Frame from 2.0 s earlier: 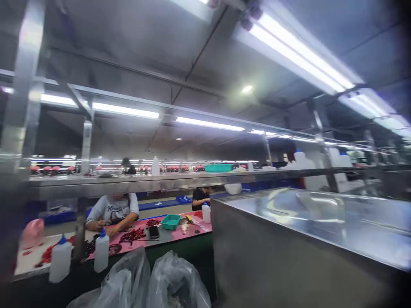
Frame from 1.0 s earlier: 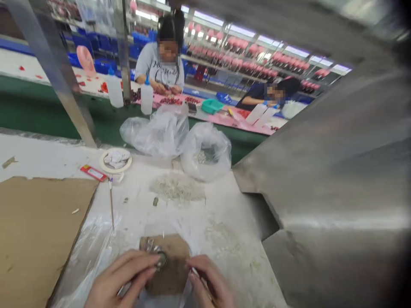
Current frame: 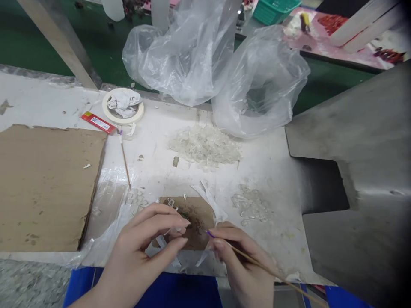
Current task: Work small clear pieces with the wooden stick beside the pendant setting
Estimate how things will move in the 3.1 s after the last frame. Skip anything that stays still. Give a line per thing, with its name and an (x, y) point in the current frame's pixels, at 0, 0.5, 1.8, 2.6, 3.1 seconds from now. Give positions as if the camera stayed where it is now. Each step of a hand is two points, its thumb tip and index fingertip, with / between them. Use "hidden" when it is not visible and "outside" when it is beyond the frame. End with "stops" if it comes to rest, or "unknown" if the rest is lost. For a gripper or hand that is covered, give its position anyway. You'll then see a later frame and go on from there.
wooden stick with purple end and brush tip: (266, 270) (311, 300) outside (255, 293) (253, 304)
small clear plastic piece: (180, 230) (197, 242) (192, 269) (194, 276) (199, 290)
left hand: (175, 230)/(192, 229) (184, 240)/(207, 234) (207, 284)/(204, 254) (209, 304)/(212, 261) outside/(209, 272)
right hand: (212, 234)/(206, 235) (258, 261)/(235, 271) (242, 280)/(220, 283) (201, 255)/(198, 265) (203, 294)/(201, 297)

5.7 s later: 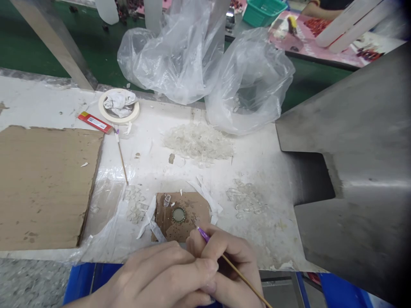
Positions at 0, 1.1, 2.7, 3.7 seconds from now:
wooden stick with purple end and brush tip: (241, 276) (253, 268) (280, 295) (256, 278)
small clear plastic piece: hidden (156, 234) (185, 264) (188, 274)
left hand: (206, 289)/(218, 268) (172, 242)/(171, 220) (207, 282)/(207, 253) (211, 300)/(220, 248)
right hand: (192, 277)/(214, 288) (229, 229)/(203, 211) (252, 274)/(234, 284) (210, 261)/(204, 262)

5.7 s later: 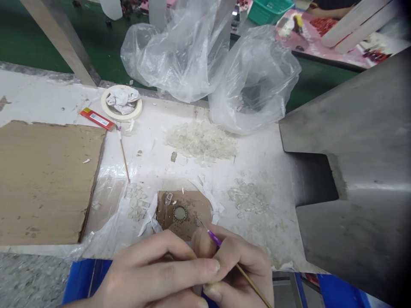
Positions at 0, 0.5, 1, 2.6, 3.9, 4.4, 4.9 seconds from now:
wooden stick with purple end and brush tip: (247, 279) (244, 276) (239, 272) (270, 269) hidden hidden (308, 289)
right hand: (205, 295)/(204, 293) (200, 284)/(212, 292) (191, 263)/(209, 274) (203, 222)/(196, 224) unknown

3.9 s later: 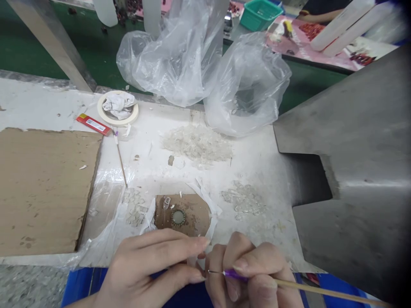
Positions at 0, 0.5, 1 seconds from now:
left hand: (201, 266)/(216, 239) (199, 279)/(214, 245) (194, 261)/(211, 238)

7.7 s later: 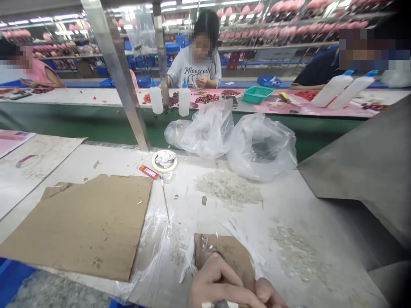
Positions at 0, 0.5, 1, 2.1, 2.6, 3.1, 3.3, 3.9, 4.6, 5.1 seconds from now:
wooden stick with purple end and brush tip: hidden (304, 306) (293, 296) hidden hidden (304, 306) outside (320, 300) (316, 303) (313, 307)
small clear plastic piece: hidden hidden hidden (214, 279) (215, 284) (209, 267) (205, 263) (208, 261) (214, 276) (214, 272)

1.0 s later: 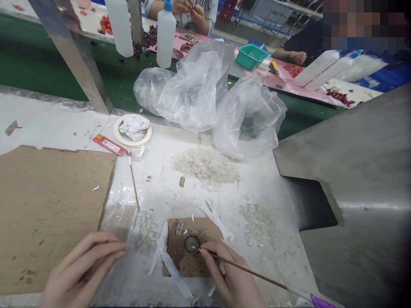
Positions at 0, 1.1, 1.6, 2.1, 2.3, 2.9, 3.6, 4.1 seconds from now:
wooden stick with purple end and brush tip: (263, 277) hidden hidden outside outside (299, 295) outside outside
small clear plastic piece: hidden (193, 296) (193, 299) (188, 283) (181, 275) (187, 277) (194, 301) (194, 294)
left hand: (120, 250)/(124, 250) (191, 300)/(193, 291) (192, 300)/(192, 303) (183, 282)/(192, 284) (180, 268)/(188, 273) (196, 273)/(194, 273) (202, 290)/(192, 294) (196, 281)/(187, 287)

